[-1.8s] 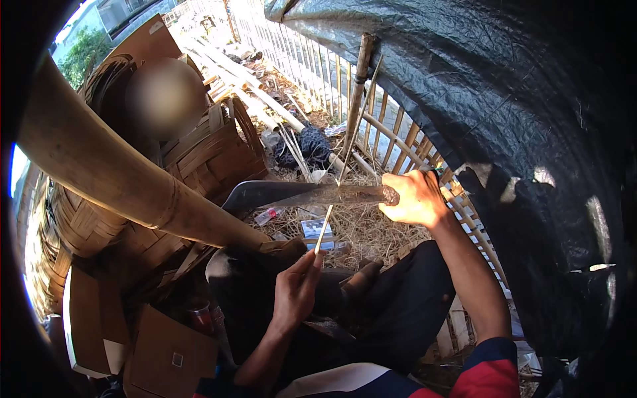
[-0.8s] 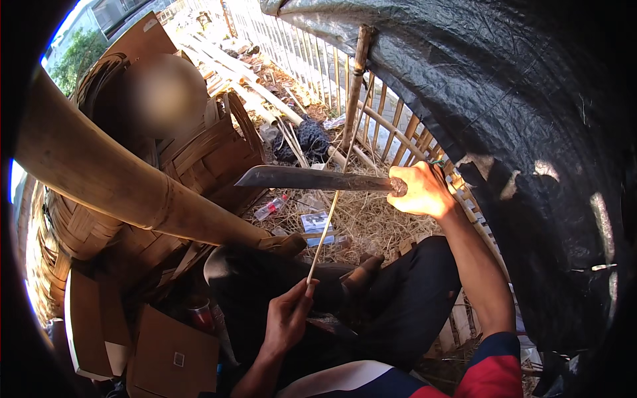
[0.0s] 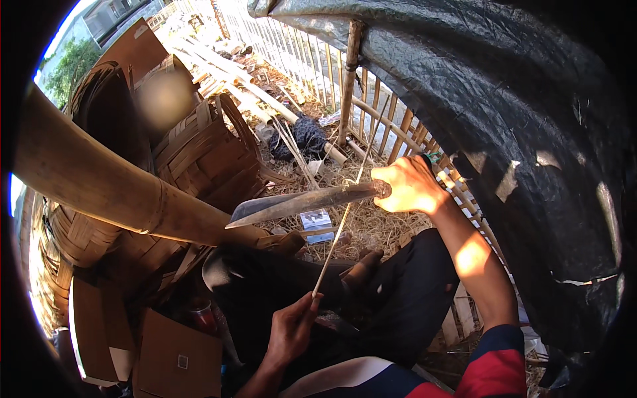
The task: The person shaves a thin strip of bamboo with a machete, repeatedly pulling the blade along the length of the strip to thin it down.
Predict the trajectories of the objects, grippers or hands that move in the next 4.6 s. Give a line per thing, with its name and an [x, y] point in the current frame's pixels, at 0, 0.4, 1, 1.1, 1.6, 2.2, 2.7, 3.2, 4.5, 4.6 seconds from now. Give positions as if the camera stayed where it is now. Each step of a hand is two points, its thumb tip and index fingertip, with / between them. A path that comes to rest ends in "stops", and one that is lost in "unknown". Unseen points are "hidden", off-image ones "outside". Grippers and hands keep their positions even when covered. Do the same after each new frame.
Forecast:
machete: [320, 198] [326, 178] [327, 178] [331, 168] [328, 178] [416, 116] [325, 174] [324, 185] [310, 259] [310, 258]
thin bamboo strip: [346, 211] [350, 214] [348, 207] [347, 207] [347, 210] [340, 207] [341, 196] [340, 202] [336, 216] [336, 215]
left hand: [315, 305]/[318, 296] [314, 312]/[319, 304] [315, 312]/[319, 302] [311, 314]/[316, 304] [306, 324]/[311, 313] [300, 322]/[307, 316] [307, 300]/[309, 289] [304, 300]/[307, 290] [322, 276]/[330, 267] [324, 274]/[333, 266]
right hand: [382, 197]/[386, 183] [389, 197]/[391, 185] [389, 194]/[389, 172] [391, 189]/[392, 168] [392, 198]/[392, 181] [418, 162]/[421, 163] [386, 199]/[393, 190] [387, 199]/[389, 183] [369, 239]/[359, 221] [371, 239]/[360, 221]

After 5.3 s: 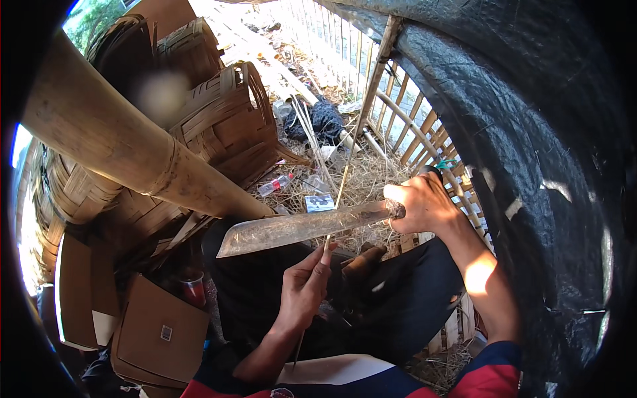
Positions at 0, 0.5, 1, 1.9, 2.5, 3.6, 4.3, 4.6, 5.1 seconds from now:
machete: [324, 222] [326, 220] [319, 245] [338, 188] [344, 181] [363, 163] [393, 149] [453, 134] [362, 110]
thin bamboo strip: [338, 197] [338, 197] [348, 208] [343, 208] [349, 206] hidden [346, 216] [322, 222] [345, 160]
left hand: [329, 257]/[335, 243] [325, 258]/[334, 250] [332, 263]/[340, 252] [321, 274]/[330, 266] [324, 279]/[331, 270] unknown
right hand: [394, 218]/[393, 198] [398, 216]/[393, 197] [385, 226]/[386, 209] [400, 205]/[401, 185] [405, 204]/[409, 191] [412, 195]/[418, 187] [428, 182]/[433, 176] [442, 168]/[446, 174] [399, 178]/[409, 172]

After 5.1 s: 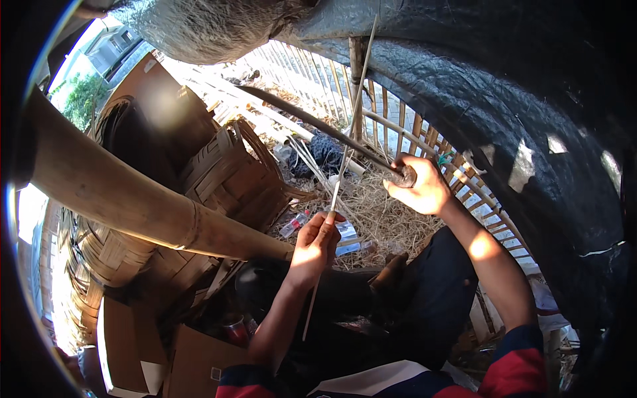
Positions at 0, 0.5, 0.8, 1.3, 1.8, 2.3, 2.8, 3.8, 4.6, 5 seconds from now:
machete: [340, 137] [312, 237] [315, 236] [321, 222] [333, 215] [338, 206] [325, 217] [361, 171] [351, 215] [351, 210]
thin bamboo strip: [337, 184] [353, 188] [347, 188] [338, 188] [340, 191] [339, 190] [336, 194] [353, 202] [354, 204] [347, 214]
left hand: [332, 218]/[343, 223] [340, 235]/[342, 226] [340, 233]/[344, 240] [335, 228]/[338, 247] [335, 230]/[345, 224] [335, 232]/[346, 233] [334, 232]/[344, 228] [345, 240]/[355, 236] stops
right hand: [389, 186]/[398, 178] [370, 221]/[369, 206] [369, 222]/[365, 202] [381, 214]/[380, 196] [394, 206]/[391, 187] [399, 202]/[404, 192] [382, 207]/[387, 194] [411, 189]/[416, 182] [409, 211]/[408, 200] [408, 207]/[411, 197]

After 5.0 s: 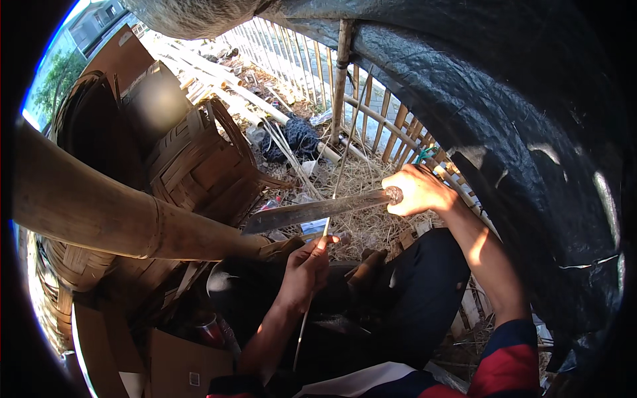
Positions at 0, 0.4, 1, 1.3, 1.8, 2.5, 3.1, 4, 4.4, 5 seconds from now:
machete: [332, 207] [336, 199] [337, 202] [336, 199] [370, 156] [408, 106] [338, 122] [293, 240] [299, 222] [348, 163]
thin bamboo strip: [330, 214] [328, 215] [328, 217] [327, 215] [339, 215] [339, 242] [355, 235] [339, 181] [329, 178] [333, 193]
left hand: [324, 245]/[337, 241] [323, 244]/[337, 240] [326, 243]/[338, 240] [323, 243]/[336, 241] [329, 248]/[343, 246] [318, 292]/[333, 291] [321, 296]/[332, 307] [321, 236]/[330, 249] [313, 237]/[322, 252] [316, 249]/[319, 265]
right hand: [395, 206]/[398, 196] [398, 207]/[398, 195] [399, 211]/[399, 199] [398, 208]/[397, 195] [411, 188]/[419, 183] [406, 152]/[413, 160] [371, 187]/[374, 179] [345, 238]/[346, 211] [361, 216]/[365, 191] [402, 184]/[413, 175]

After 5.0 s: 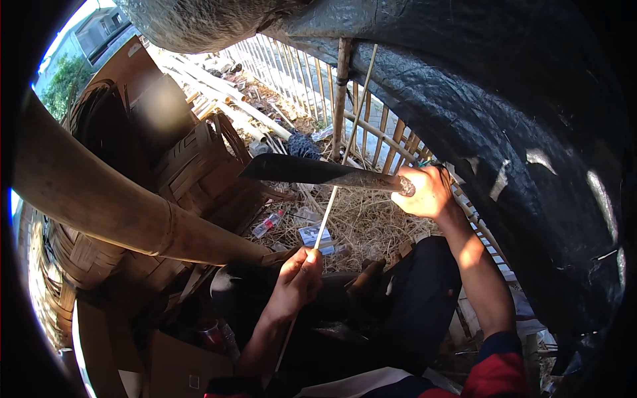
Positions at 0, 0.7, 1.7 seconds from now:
machete: [343, 175] [321, 226] [335, 184]
thin bamboo strip: [329, 202] [334, 202] [330, 216]
left hand: [314, 253]/[316, 269] [318, 255]/[321, 271] [315, 272]/[317, 285]
right hand: [395, 194]/[405, 185] [376, 219]/[379, 203] [385, 202]/[389, 188]

